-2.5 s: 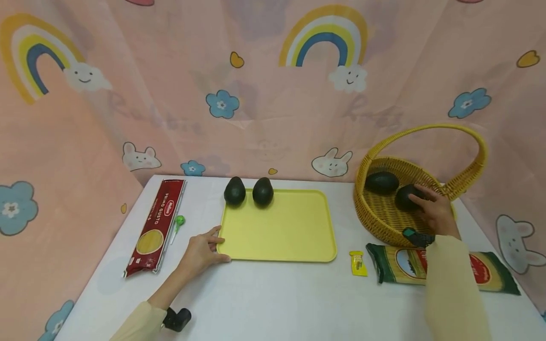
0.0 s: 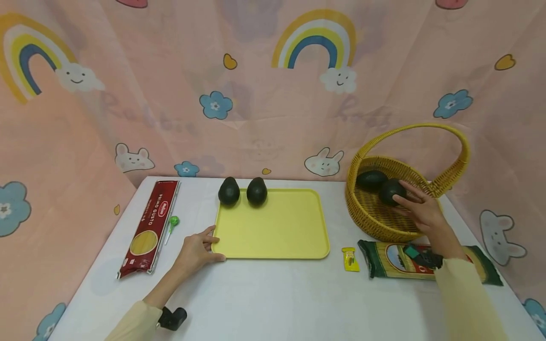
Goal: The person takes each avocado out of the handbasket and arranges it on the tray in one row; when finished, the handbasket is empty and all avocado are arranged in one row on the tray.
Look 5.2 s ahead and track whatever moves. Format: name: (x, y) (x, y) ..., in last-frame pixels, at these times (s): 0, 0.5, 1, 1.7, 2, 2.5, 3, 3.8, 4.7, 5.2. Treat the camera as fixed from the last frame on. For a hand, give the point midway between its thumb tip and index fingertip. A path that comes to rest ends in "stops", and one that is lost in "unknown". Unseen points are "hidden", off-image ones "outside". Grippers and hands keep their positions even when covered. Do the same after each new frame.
dark green avocado: (392, 192) (387, 194) (383, 194) (362, 197) (345, 197) (321, 201) (304, 199) (288, 193) (283, 192) (282, 192)
right hand: (404, 187) (401, 190) (397, 192) (374, 193) (356, 194) (332, 199) (317, 197) (300, 191) (295, 190) (295, 190)

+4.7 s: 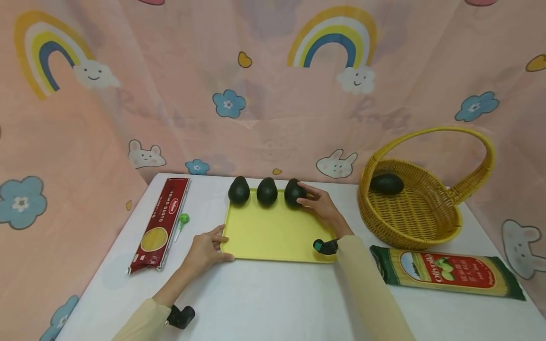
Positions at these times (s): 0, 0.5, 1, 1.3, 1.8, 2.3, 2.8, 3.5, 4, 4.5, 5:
right hand: (306, 191) (306, 191) (308, 190) (301, 189) (302, 190) (303, 189) (309, 190) (330, 192) (362, 193) (409, 193) (405, 186)

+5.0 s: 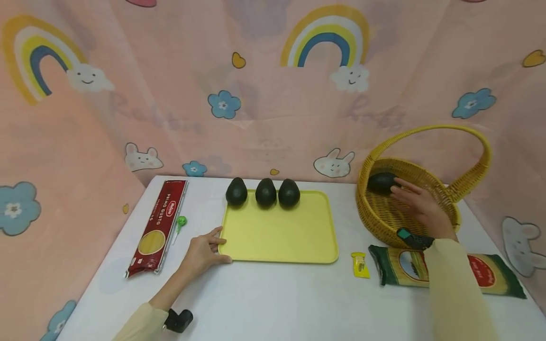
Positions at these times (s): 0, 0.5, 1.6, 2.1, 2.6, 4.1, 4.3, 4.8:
dark green avocado: (383, 184) (384, 185) (374, 191) (376, 202) (378, 204) (389, 205) (390, 205) (382, 206)
right hand: (402, 185) (400, 180) (379, 185) (386, 198) (390, 198) (403, 199) (403, 200) (395, 202)

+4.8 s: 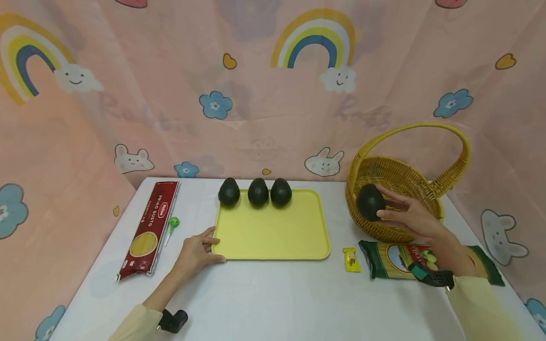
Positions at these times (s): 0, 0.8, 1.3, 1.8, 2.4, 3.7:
dark green avocado: (370, 202) (326, 199) (310, 196) (305, 194) stops
right hand: (383, 198) (337, 197) (320, 195) (315, 191) stops

